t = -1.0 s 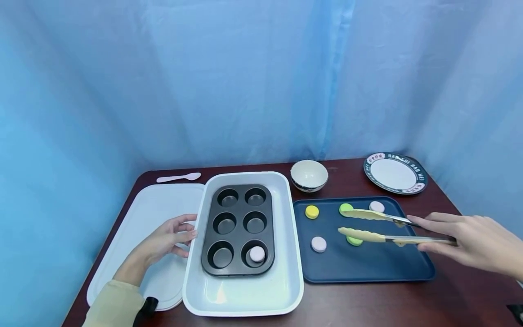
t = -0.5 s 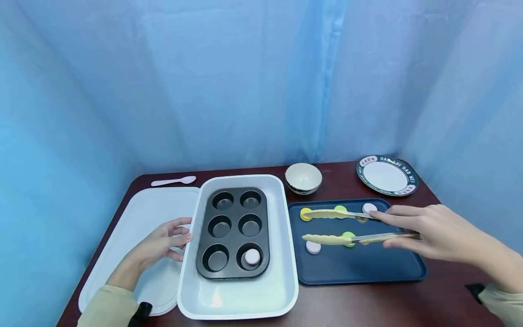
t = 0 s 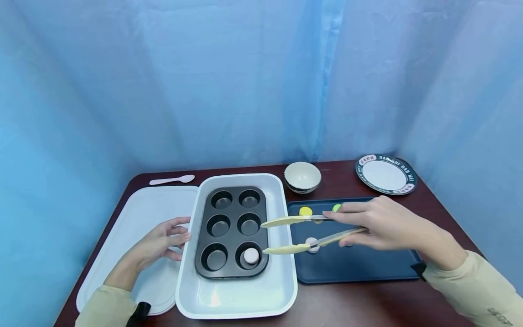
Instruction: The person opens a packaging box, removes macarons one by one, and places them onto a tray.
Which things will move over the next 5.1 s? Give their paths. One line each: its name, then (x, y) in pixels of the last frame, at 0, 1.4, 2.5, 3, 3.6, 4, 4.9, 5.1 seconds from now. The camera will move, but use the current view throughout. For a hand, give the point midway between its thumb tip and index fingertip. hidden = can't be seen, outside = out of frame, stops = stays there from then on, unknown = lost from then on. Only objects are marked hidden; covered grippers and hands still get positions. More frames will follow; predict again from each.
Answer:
metal tongs with yellow tips: (319, 243) (281, 250) (277, 252) (278, 250) (277, 250) (279, 248) (364, 225) (385, 230)
pale pink macaron: (251, 255) (251, 255) (250, 255) (249, 256) (249, 255) (248, 250) (317, 214) (337, 214)
right hand: (336, 231) (295, 237) (288, 245) (288, 242) (289, 241) (293, 237) (381, 221) (403, 226)

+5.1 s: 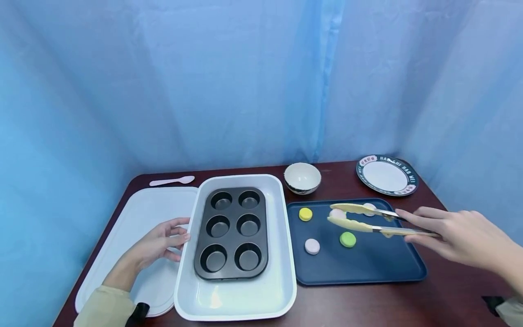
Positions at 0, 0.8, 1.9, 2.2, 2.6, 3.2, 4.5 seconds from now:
metal tongs with yellow tips: (386, 231) (421, 254) (412, 249) (417, 234) (426, 221) (421, 227) (418, 229)
pale pink macaron: (337, 215) (376, 235) stops
right hand: (403, 227) (438, 251) (431, 244) (437, 231) (449, 217) (443, 221) (438, 235)

